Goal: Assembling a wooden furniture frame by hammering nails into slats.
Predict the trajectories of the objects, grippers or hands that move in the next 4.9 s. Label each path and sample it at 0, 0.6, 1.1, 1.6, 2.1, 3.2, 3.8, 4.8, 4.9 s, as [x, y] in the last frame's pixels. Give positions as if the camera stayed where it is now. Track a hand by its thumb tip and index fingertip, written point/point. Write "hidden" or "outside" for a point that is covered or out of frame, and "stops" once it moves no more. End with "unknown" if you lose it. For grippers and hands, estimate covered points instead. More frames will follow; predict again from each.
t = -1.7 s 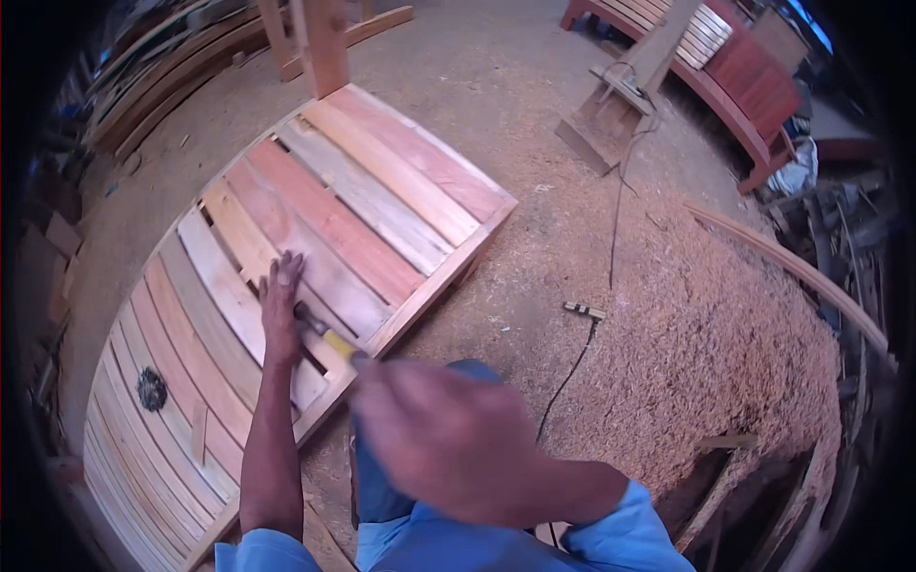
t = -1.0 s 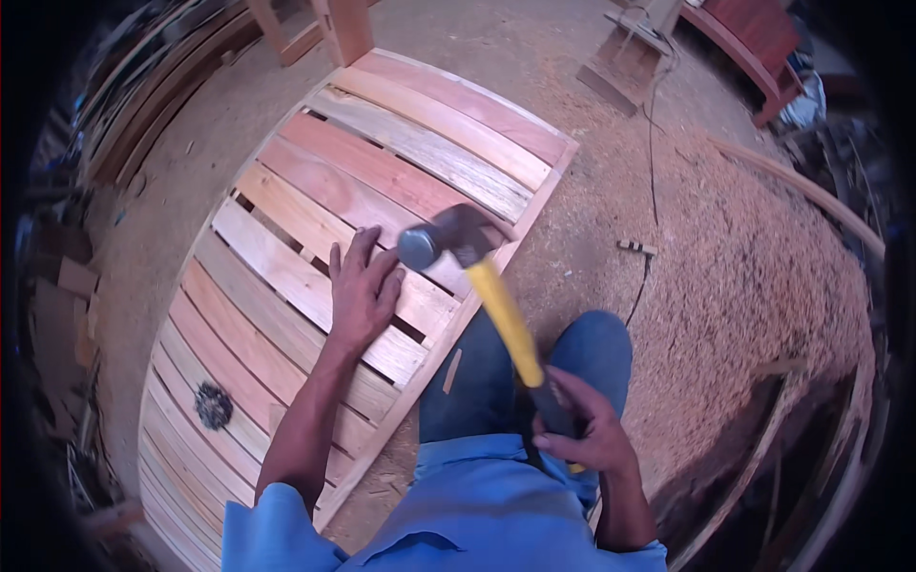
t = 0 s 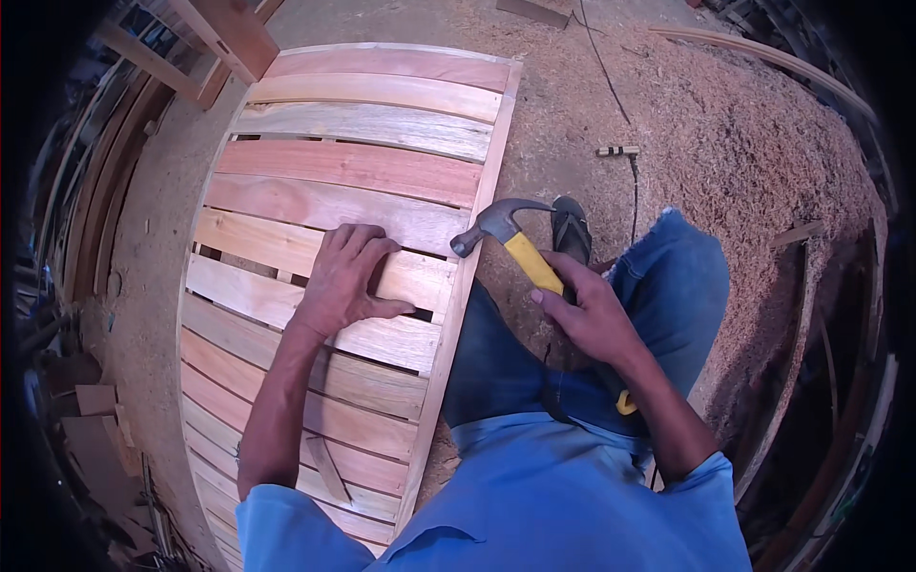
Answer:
claw hammer with yellow and black handle: [541, 275] [534, 245] [505, 263] [512, 255] [519, 270] [526, 266] [604, 289] [504, 205] [493, 210]
left hand: [405, 304]/[391, 241] [395, 316]/[372, 246] [407, 309]/[373, 242] [410, 312]/[377, 245] [414, 310]/[378, 244] [413, 310]/[377, 245] [414, 310]/[378, 247] [376, 188]/[349, 168] [392, 162]/[367, 140]
right hand: [535, 292]/[537, 255] [529, 262]/[526, 210] [517, 277]/[497, 228] [523, 276]/[506, 225] [527, 287]/[509, 238] [530, 291]/[518, 241] [562, 328]/[563, 264] [520, 223]/[490, 183] [507, 222]/[470, 189]

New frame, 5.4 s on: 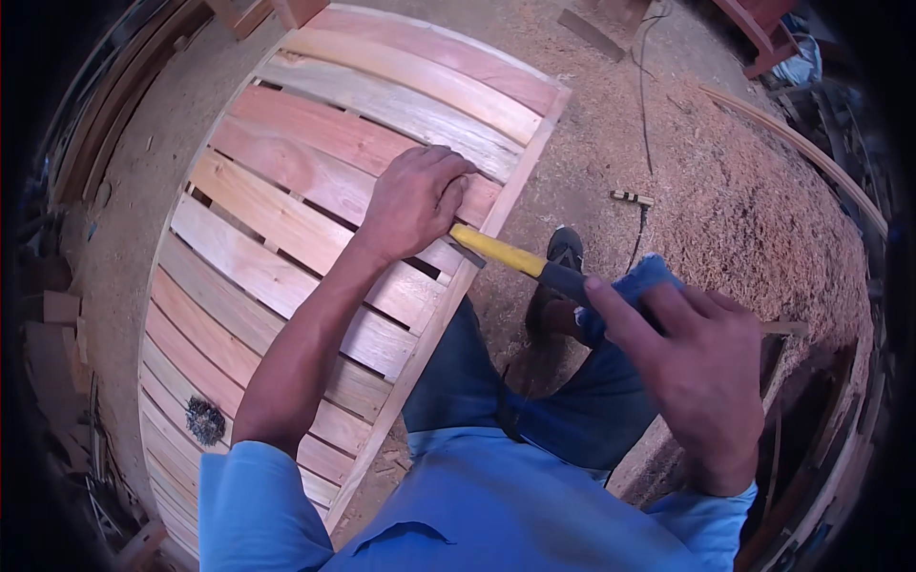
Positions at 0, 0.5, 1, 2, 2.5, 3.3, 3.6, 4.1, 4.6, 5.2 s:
claw hammer with yellow and black handle: [527, 263] [474, 215] [577, 216] [529, 281] [574, 300] [536, 335] [537, 330] [591, 280] [539, 277] [550, 188]
left hand: [460, 182]/[467, 168] [435, 173]/[447, 151] [417, 179]/[434, 159] [417, 237]/[411, 185] [409, 261]/[411, 196] [404, 263]/[408, 199] [403, 263]/[408, 199] [410, 262]/[410, 200] [409, 266]/[413, 203] [435, 115]/[412, 74]
right hand: [633, 337]/[604, 282] [554, 259]/[564, 213] [477, 235]/[514, 252] [535, 410]/[546, 362] [559, 310]/[556, 303] [523, 333]/[523, 331] [523, 332]/[522, 325] [577, 325]/[617, 246] [535, 317]/[548, 262] [539, 190]/[518, 144]

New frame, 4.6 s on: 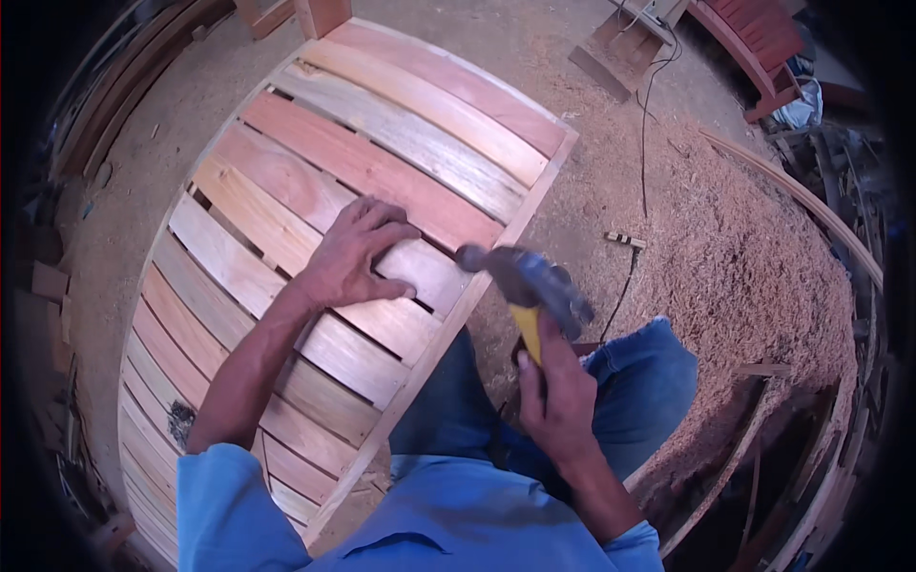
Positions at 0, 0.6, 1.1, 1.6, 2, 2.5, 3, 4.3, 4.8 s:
claw hammer with yellow and black handle: [528, 323] [542, 237] [557, 249] [569, 278] [546, 252] [568, 219] hidden [579, 333] [585, 322]
left hand: [401, 303]/[409, 242] [438, 160]/[419, 116] [459, 167]/[472, 155] [488, 226]/[497, 192] [459, 198]/[466, 158] [453, 209]/[459, 189] [441, 203]/[438, 187] [460, 255]/[470, 210] [482, 257]/[489, 245]
right hand: [522, 360]/[538, 310] [532, 238]/[515, 193] [504, 235]/[490, 194] [662, 337]/[645, 276] [610, 320]/[603, 264] [622, 262]/[651, 252] [541, 198]/[549, 181] [566, 344]/[564, 337] [570, 334]/[567, 329]

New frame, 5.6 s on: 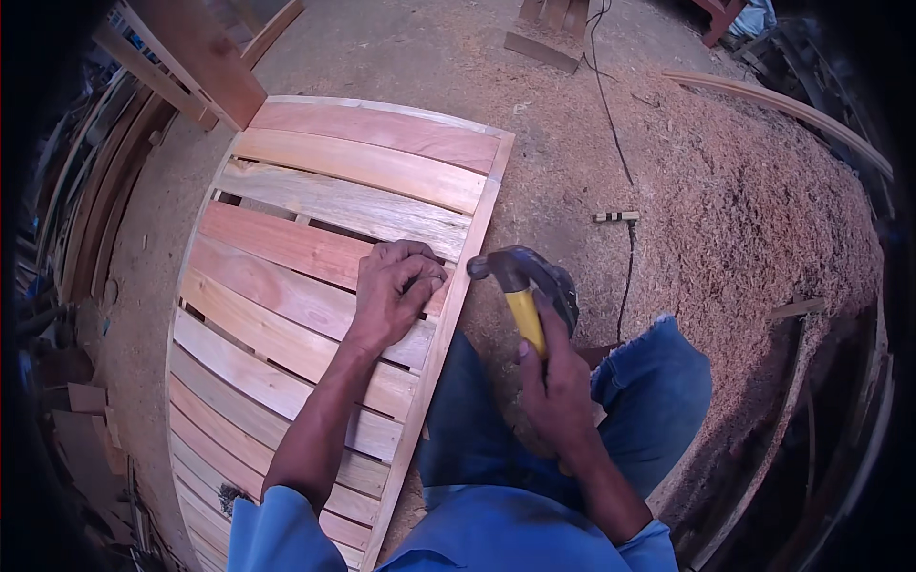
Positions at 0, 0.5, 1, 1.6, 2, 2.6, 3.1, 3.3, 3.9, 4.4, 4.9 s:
claw hammer with yellow and black handle: [528, 323] [489, 305] [489, 306] [565, 326] [548, 337] [576, 344] [533, 316] [503, 307] [473, 268] [500, 276] [470, 323]
left hand: [436, 284]/[438, 274] [437, 285]/[436, 274] [439, 287]/[439, 273] [418, 315]/[409, 252] [419, 315]/[410, 254] [420, 313]/[414, 253] [420, 308]/[414, 251] [410, 291]/[409, 248] [411, 273]/[369, 222] [412, 275]/[375, 222] unknown
right hand: [528, 344]/[545, 296] [507, 348]/[497, 300] [512, 347]/[500, 297] [566, 337]/[572, 289] [544, 347]/[551, 298] [546, 362]/[560, 308] [522, 343]/[544, 278] [483, 310]/[492, 262] [476, 285]/[457, 255] [512, 296]/[500, 261] [436, 338]/[447, 329]

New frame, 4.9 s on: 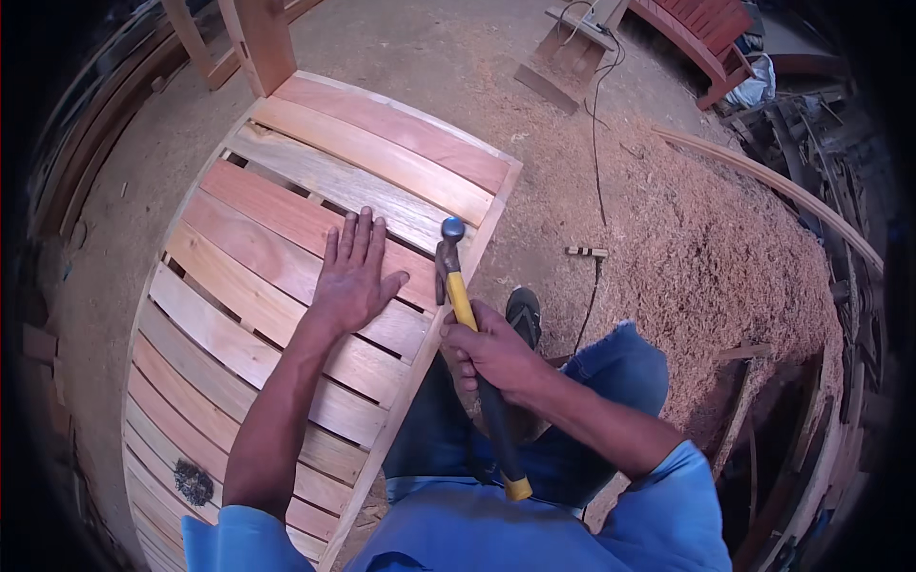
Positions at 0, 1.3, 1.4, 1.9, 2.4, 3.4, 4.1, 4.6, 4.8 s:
claw hammer with yellow and black handle: [468, 322] [488, 296] [474, 291] [476, 290] [553, 217] [547, 213] [539, 159] [541, 218] [533, 259]
right hand: [437, 331]/[444, 324] [501, 323]/[505, 264] [491, 327]/[488, 269] [503, 323]/[501, 268] [548, 231]/[526, 173] [645, 287]/[638, 273] [558, 153]/[552, 146] [642, 252]/[604, 199] [596, 320]/[561, 282]

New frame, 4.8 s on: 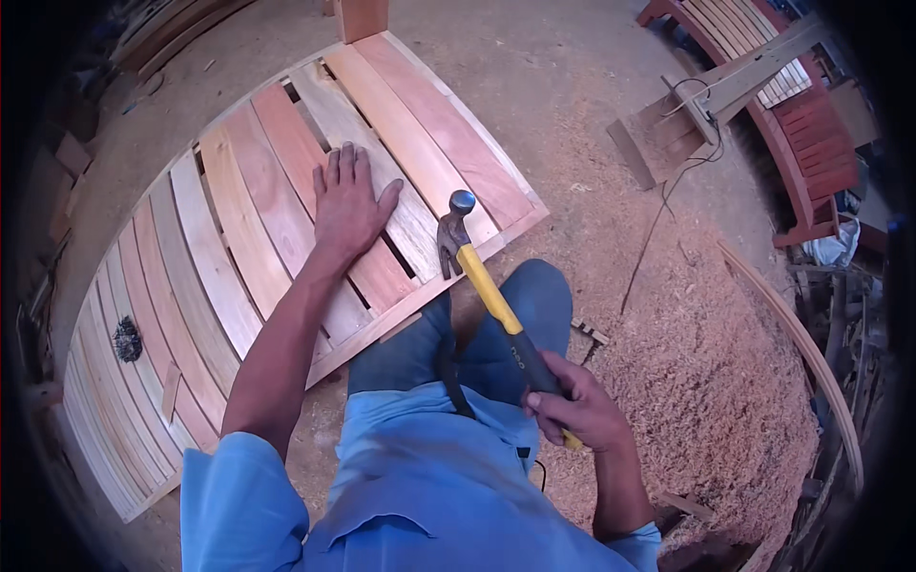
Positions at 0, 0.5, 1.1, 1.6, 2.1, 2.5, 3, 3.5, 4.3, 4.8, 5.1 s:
claw hammer with yellow and black handle: [501, 312] [557, 356] [569, 362] [541, 303] [508, 277] [514, 277] [476, 285] [502, 292] [486, 299] [557, 328] [543, 309]
right hand: [529, 404]/[520, 348] [539, 392]/[554, 350] [562, 366]/[560, 364] [536, 324]/[558, 275] [500, 312]/[505, 264] [503, 319]/[513, 267] [489, 316]/[488, 272] [506, 307]/[510, 264] [486, 319]/[494, 274] [544, 337]/[581, 294] [536, 332]/[564, 288]

